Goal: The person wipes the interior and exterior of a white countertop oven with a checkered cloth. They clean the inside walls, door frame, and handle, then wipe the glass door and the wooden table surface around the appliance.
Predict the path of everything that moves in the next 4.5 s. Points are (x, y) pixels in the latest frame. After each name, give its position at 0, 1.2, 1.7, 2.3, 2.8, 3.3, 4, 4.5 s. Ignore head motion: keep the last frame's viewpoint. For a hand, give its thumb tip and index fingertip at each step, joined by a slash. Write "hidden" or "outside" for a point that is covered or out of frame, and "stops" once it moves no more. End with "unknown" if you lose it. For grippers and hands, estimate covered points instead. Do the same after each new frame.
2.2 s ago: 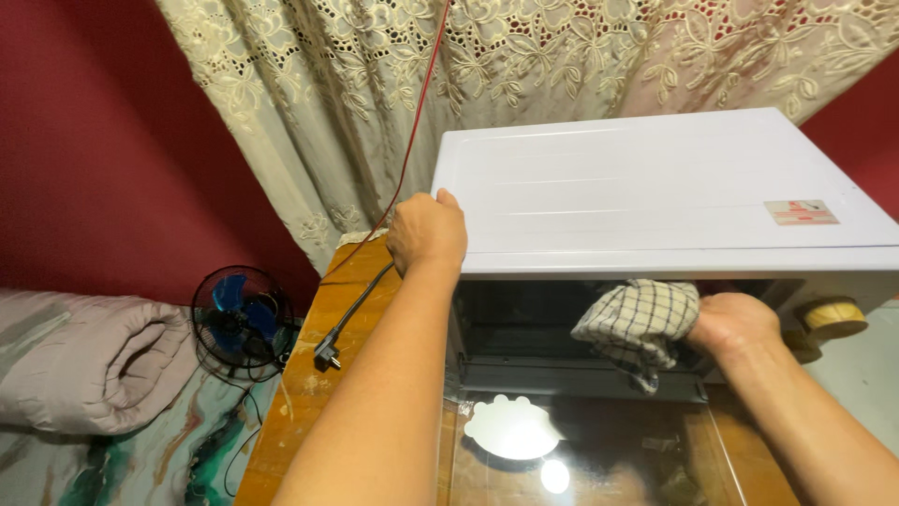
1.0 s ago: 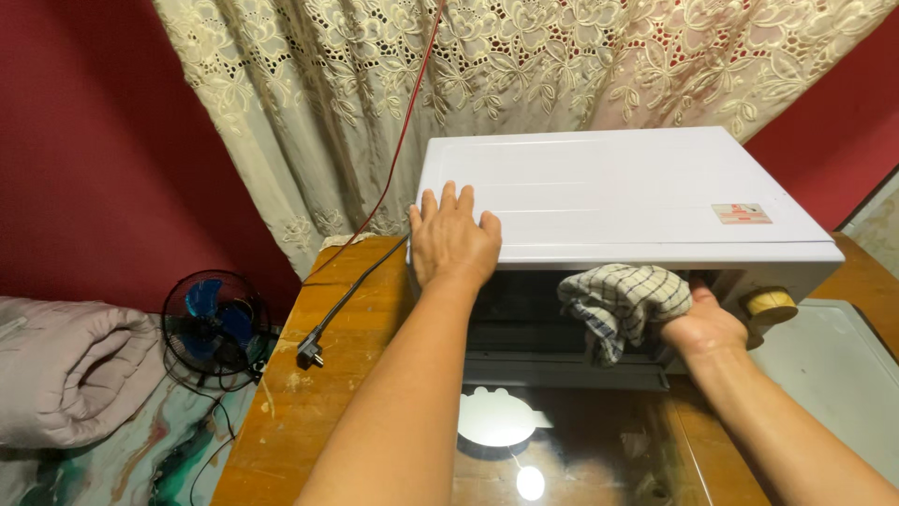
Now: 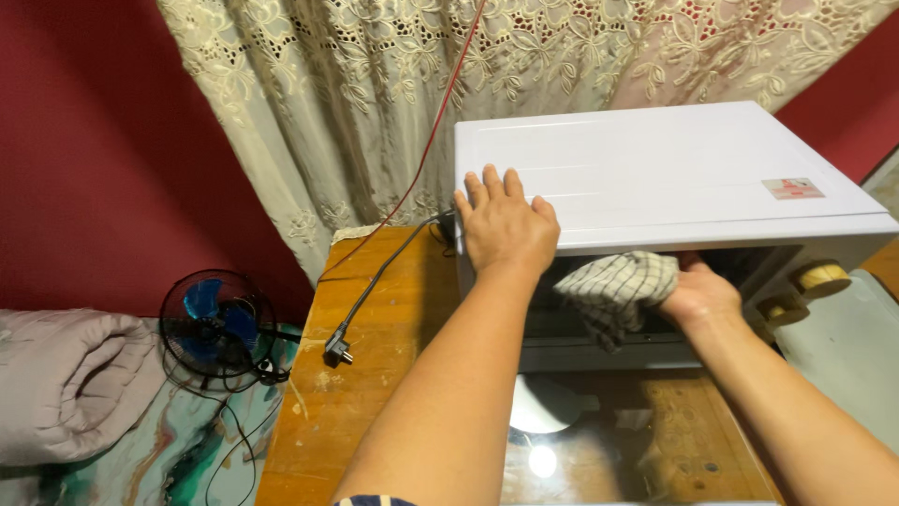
checkered cloth: (618, 288) (708, 365) (754, 323) (690, 400) (722, 363) (732, 345) (700, 397) (699, 341)
left hand: (538, 200)/(505, 169) (596, 195)/(542, 166) (615, 195)/(557, 168) (614, 192)/(555, 165) (619, 195)/(560, 167) stops
right hand: (687, 257)/(650, 235) (737, 320)/(732, 314) (780, 277)/(807, 265) (702, 344)/(724, 339) (756, 311)/(773, 300) (760, 315)/(770, 296) (639, 372)/(653, 356) (755, 292)/(731, 297)

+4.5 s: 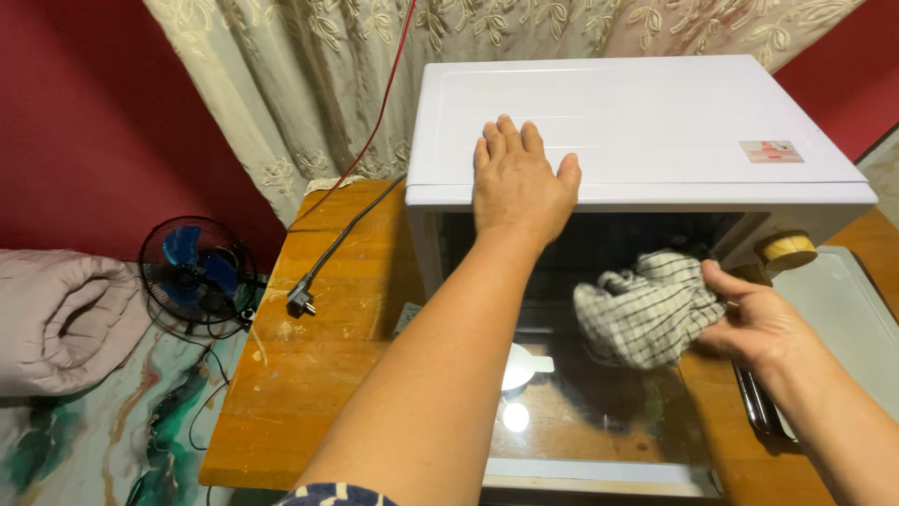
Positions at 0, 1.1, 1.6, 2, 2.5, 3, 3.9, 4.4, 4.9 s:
checkered cloth: (649, 309) (604, 265) (695, 287) (621, 273) (675, 278) (559, 284) (433, 320) (439, 338) (439, 340)
left hand: (571, 157)/(520, 120) (569, 157)/(518, 119) (572, 156)/(521, 121) (571, 157)/(521, 121) (477, 154)/(422, 132) (451, 151)/(417, 159) (437, 153)/(416, 162) stops
right hand: (708, 263)/(685, 266) (659, 218)/(655, 219) (769, 227)/(749, 225) (702, 221)/(685, 235) (765, 222)/(743, 228) (624, 226)/(612, 226) (430, 261)/(436, 247) (439, 303)/(451, 290) (430, 305)/(444, 286)

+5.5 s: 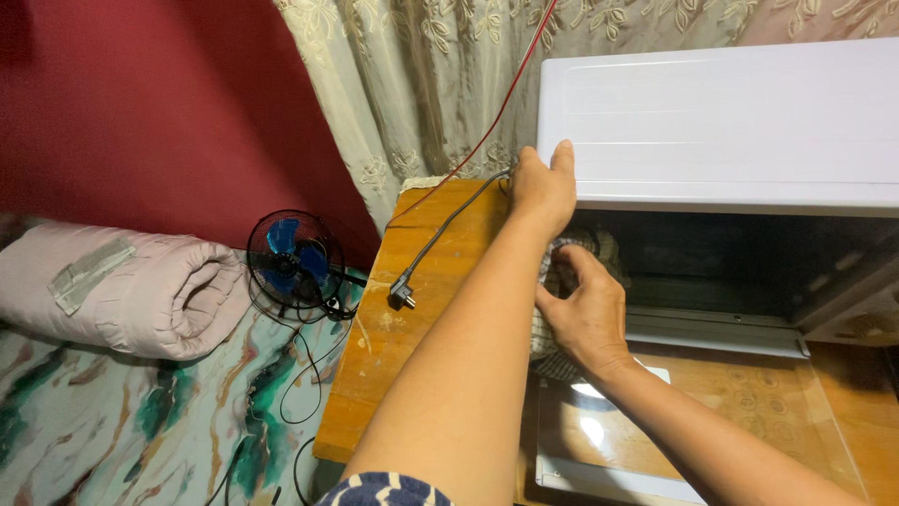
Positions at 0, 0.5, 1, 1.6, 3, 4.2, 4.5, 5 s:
checkered cloth: (548, 316) (551, 335) (644, 338) (592, 350) (754, 385) (767, 379) (740, 398) (758, 393)
left hand: (567, 141)/(534, 153) (568, 142)/(534, 151) (568, 140)/(535, 151) (569, 140)/(534, 149) (569, 140)/(546, 152) (569, 138)/(551, 153) stops
right hand: (529, 281)/(556, 251) (558, 347)/(556, 308) (707, 360)/(701, 338) (581, 355)/(602, 330) (695, 365)/(712, 335) (749, 365)/(758, 341) (683, 378)/(686, 324) (750, 384)/(765, 345)

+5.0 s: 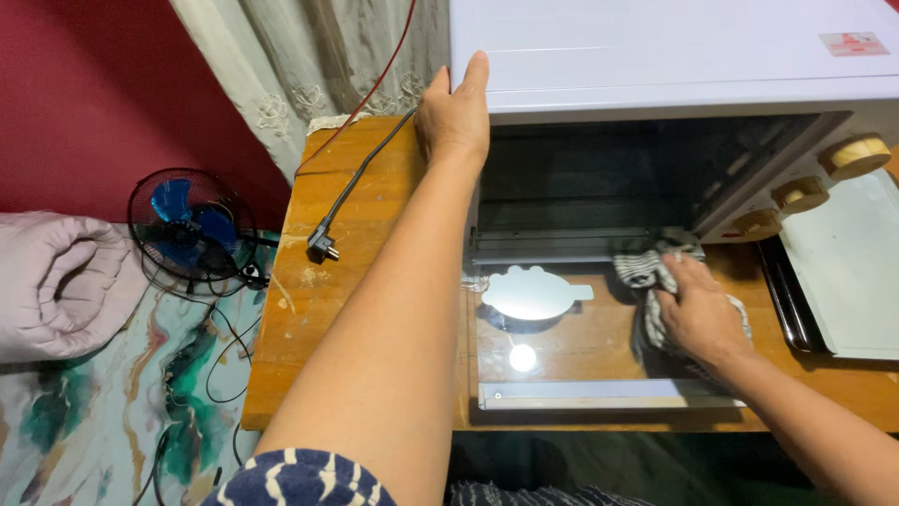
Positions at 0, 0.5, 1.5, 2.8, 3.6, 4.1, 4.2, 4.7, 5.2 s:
checkered cloth: (663, 298) (561, 321) (662, 308) (530, 310) (687, 339) (645, 311) (632, 318) (666, 313) (655, 317)
left hand: (482, 55)/(467, 73) (470, 82)/(460, 112) (455, 303)/(471, 338) (465, 302)/(498, 327) (568, 294)/(546, 243) (570, 300)/(544, 242) (565, 296)/(544, 239) (557, 300)/(543, 247) (500, 332)/(501, 283)
right hand: (657, 291)/(668, 254) (558, 339)/(545, 289) (654, 313)/(654, 270) (520, 309)/(502, 266) (680, 346)/(690, 302) (611, 295)/(617, 253) (593, 313)/(590, 269) (641, 304)/(647, 261) (638, 306)/(646, 265)

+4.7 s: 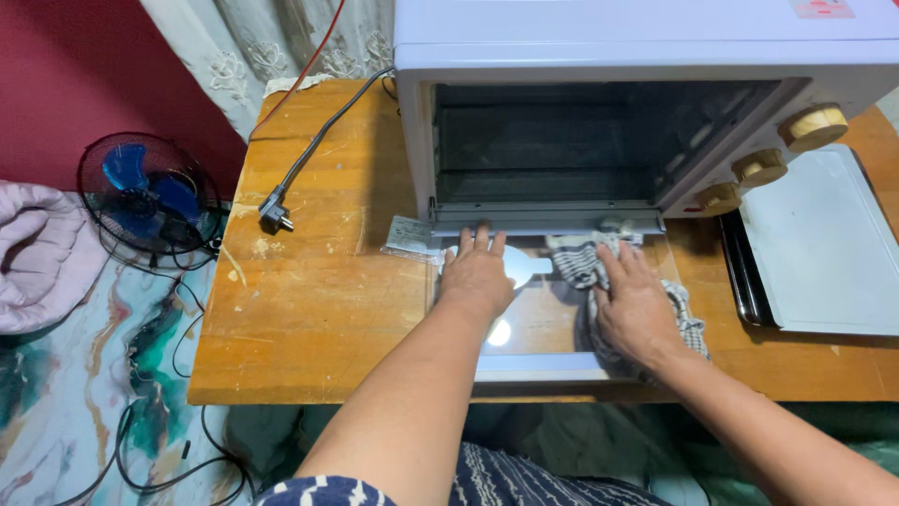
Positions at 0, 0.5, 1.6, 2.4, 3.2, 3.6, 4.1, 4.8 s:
checkered cloth: (618, 295) (608, 300) (667, 327) (733, 368) (792, 333) (665, 236) (573, 241) (602, 242)
glass oven door with wooden handle: (555, 305) (555, 305) (555, 305) (560, 306) (605, 188) (598, 166) (588, 162) (590, 170)
left hand: (511, 283)/(500, 229) (453, 315)/(456, 265) (476, 382)/(509, 319) (492, 365)/(529, 315) (502, 187)/(574, 150) (516, 130)/(567, 90) (509, 157)/(560, 92) (532, 169)/(570, 99)
right hand: (595, 286)/(602, 244) (591, 289)/(601, 248) (661, 310)/(681, 276) (704, 310)/(697, 330) (854, 281)/(812, 274) (705, 189)/(739, 183) (606, 209)/(643, 197) (695, 187)/(683, 173)

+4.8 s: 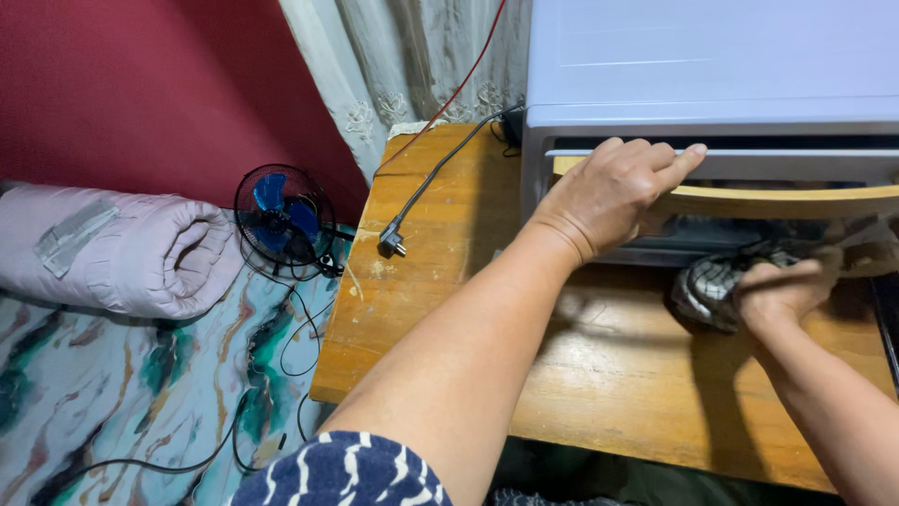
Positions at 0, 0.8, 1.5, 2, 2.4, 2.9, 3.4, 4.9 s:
checkered cloth: (721, 285) (746, 234) (718, 238) (667, 249) (547, 213) (801, 232) (817, 231) (760, 234)
glass oven door with wooden handle: (716, 211) (710, 205) (711, 207) (707, 203) (714, 208) (706, 204) (716, 201) (727, 196)
left hand: (654, 208)/(704, 144) (647, 209)/(701, 146) (700, 181)/(681, 186) (697, 187)/(680, 190) (698, 185)/(684, 186) (693, 179)/(678, 182) (694, 177)/(676, 182) (707, 177)/(674, 171)
right hand: (843, 235)/(827, 218) (807, 234)/outside (797, 221)/(843, 189) (658, 224)/(633, 226) (621, 188)/(589, 187) (841, 161)/(801, 149) (865, 142)/(820, 131) (851, 201)/(815, 183)

